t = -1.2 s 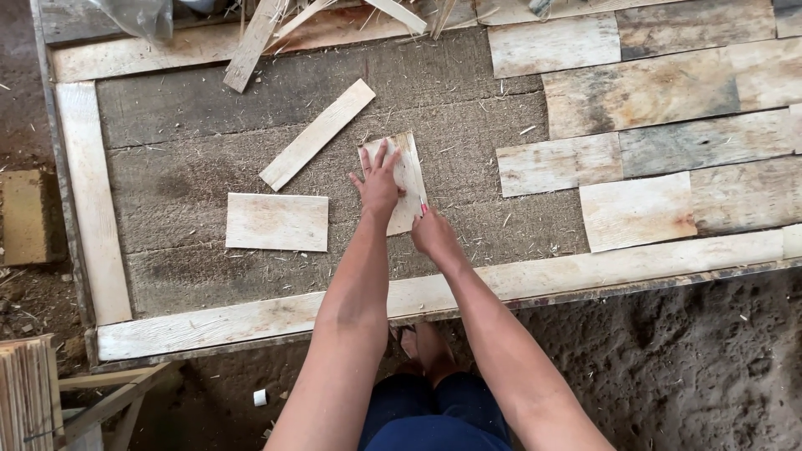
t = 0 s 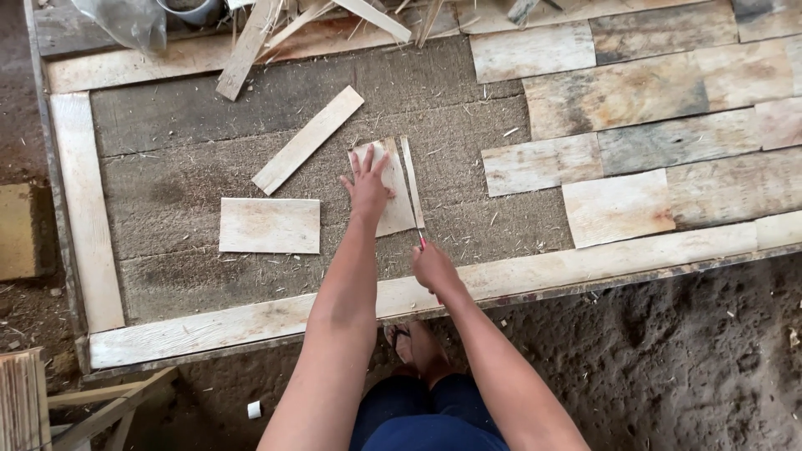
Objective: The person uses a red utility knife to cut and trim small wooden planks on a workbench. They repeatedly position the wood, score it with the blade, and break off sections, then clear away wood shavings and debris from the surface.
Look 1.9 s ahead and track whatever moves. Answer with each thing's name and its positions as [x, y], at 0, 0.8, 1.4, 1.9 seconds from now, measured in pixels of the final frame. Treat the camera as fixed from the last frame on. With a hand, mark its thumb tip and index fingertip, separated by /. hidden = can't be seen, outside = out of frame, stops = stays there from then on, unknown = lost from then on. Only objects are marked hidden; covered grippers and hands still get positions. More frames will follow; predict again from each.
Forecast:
red utility knife: [422, 243] [426, 208] [424, 228] [403, 199]
short wide pale wood veneer piece: [385, 188] [380, 185] [372, 185] [305, 180]
thin narrow wood strip: [411, 182] [411, 182] [405, 182] [392, 158]
left hand: [394, 193]/[388, 157] [396, 237]/[383, 197] [385, 244]/[373, 206] [291, 227]/[287, 214]
right hand: [412, 254]/[419, 263] [410, 228]/[422, 227] [405, 228]/[412, 229] [384, 195]/[391, 200]

